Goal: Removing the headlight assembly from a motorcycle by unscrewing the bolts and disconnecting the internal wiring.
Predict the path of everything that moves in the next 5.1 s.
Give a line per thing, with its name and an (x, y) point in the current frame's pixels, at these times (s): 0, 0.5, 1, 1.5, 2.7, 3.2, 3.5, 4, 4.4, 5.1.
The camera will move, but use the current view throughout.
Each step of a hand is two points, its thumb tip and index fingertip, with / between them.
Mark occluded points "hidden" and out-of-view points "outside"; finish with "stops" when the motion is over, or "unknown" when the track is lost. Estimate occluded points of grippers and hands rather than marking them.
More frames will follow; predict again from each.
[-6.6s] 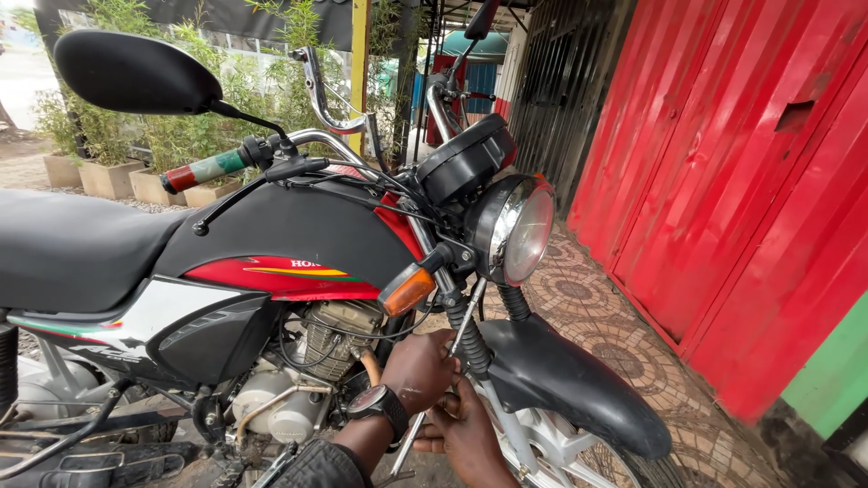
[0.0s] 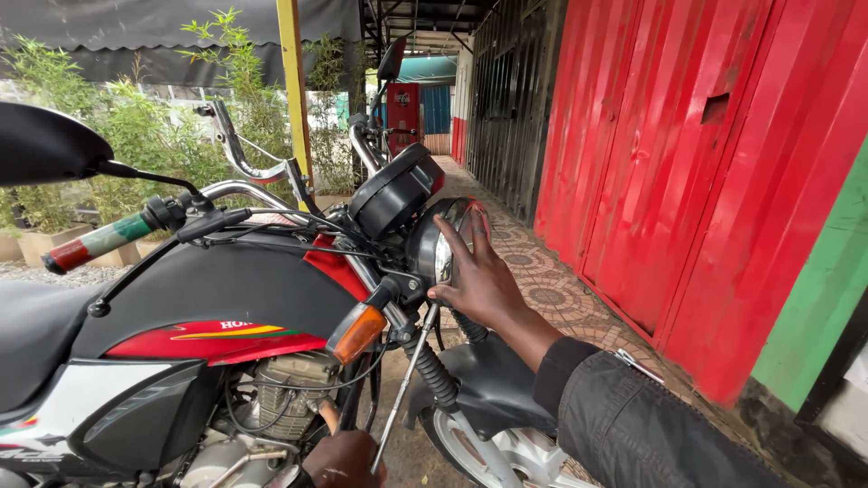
metal T-handle socket wrench: hidden (416, 395) (418, 396) (419, 397) (418, 386) (415, 384) stops

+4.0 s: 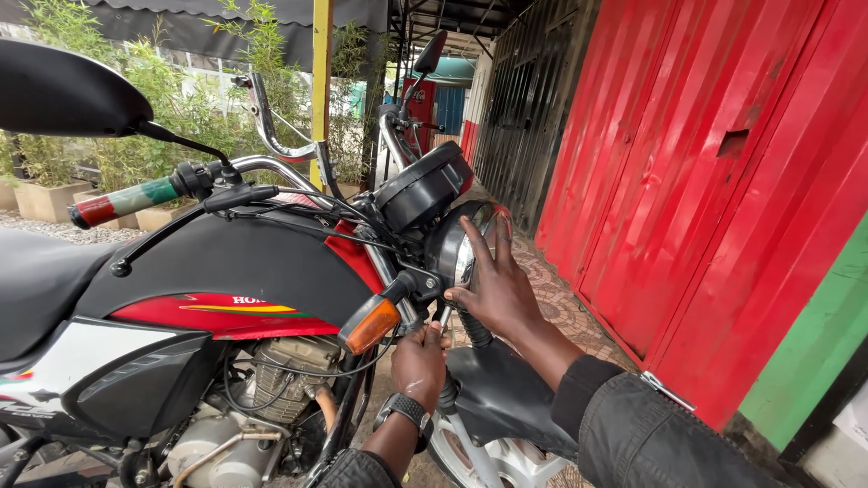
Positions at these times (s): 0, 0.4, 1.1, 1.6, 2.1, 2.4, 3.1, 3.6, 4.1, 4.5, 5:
metal T-handle socket wrench: (422, 377) (418, 374) (417, 379) (413, 378) (408, 379) (411, 378) (420, 389) (421, 408) (434, 396) (431, 395) (442, 399)
left hand: (433, 322)/(445, 335) (447, 327)/(440, 334) (447, 331)/(438, 336) (444, 325)/(434, 330) (439, 326)/(442, 334) (441, 326)/(451, 334) (431, 324)/(445, 320) (449, 312)/(446, 321) (438, 307)/(447, 317) (441, 314)/(445, 325) (446, 317)/(453, 324)

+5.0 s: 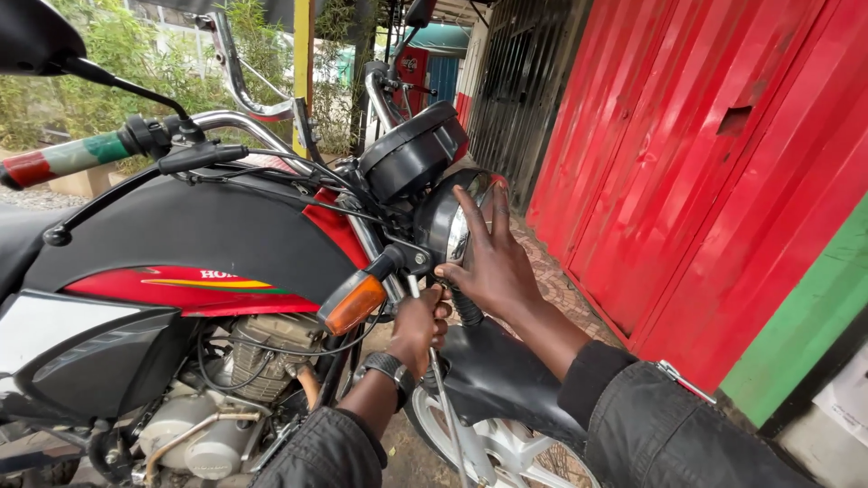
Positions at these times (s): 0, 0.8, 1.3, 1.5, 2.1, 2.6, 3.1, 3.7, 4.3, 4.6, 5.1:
metal T-handle socket wrench: (437, 374) (391, 352) (400, 350) (402, 353) (404, 358) (407, 364) (409, 378) (408, 377) (405, 363) stops
left hand: (441, 291)/(448, 297) (434, 309)/(426, 304) (432, 298)/(434, 301) (436, 297)/(432, 298) (433, 297)/(439, 309) (440, 300)/(434, 305) (441, 299)/(432, 303) (447, 300)/(433, 303) (434, 297)/(433, 298) (440, 300)/(432, 302) (429, 296)/(438, 297)

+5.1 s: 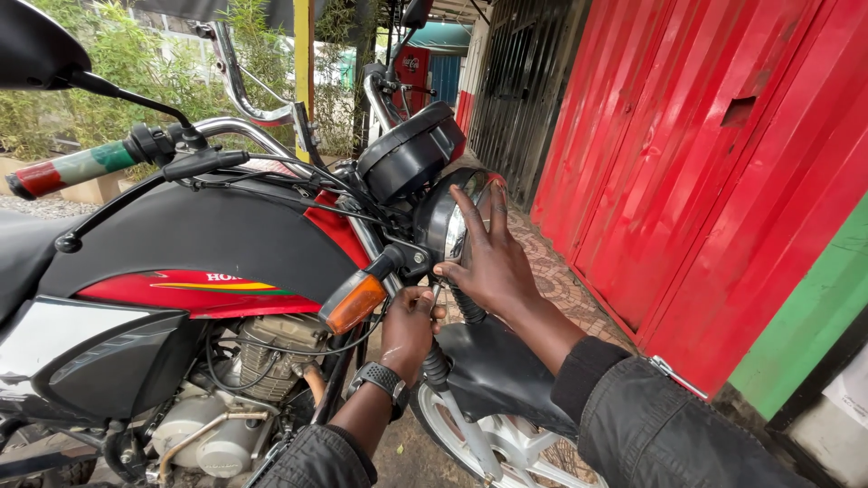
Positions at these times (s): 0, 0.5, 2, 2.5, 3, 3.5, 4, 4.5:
metal T-handle socket wrench: (411, 359) (410, 362) (412, 383) (413, 388) (413, 390) (422, 386) stops
left hand: (428, 295)/(437, 296) (432, 296)/(434, 300) (436, 297)/(439, 301) (436, 298)/(432, 299) (423, 298)/(438, 292) (440, 272)/(439, 288) (425, 286)/(448, 296) (435, 286)/(437, 294)

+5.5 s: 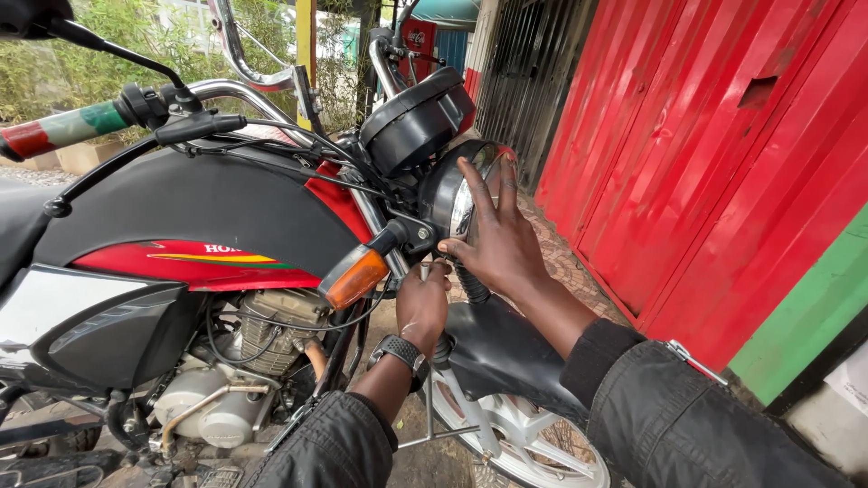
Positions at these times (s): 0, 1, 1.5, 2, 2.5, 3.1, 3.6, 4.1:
left hand: (438, 261)/(448, 275) (441, 262)/(443, 269) (443, 261)/(447, 270) (440, 259)/(437, 264) (443, 257)/(439, 261) (438, 259)/(447, 269) stops

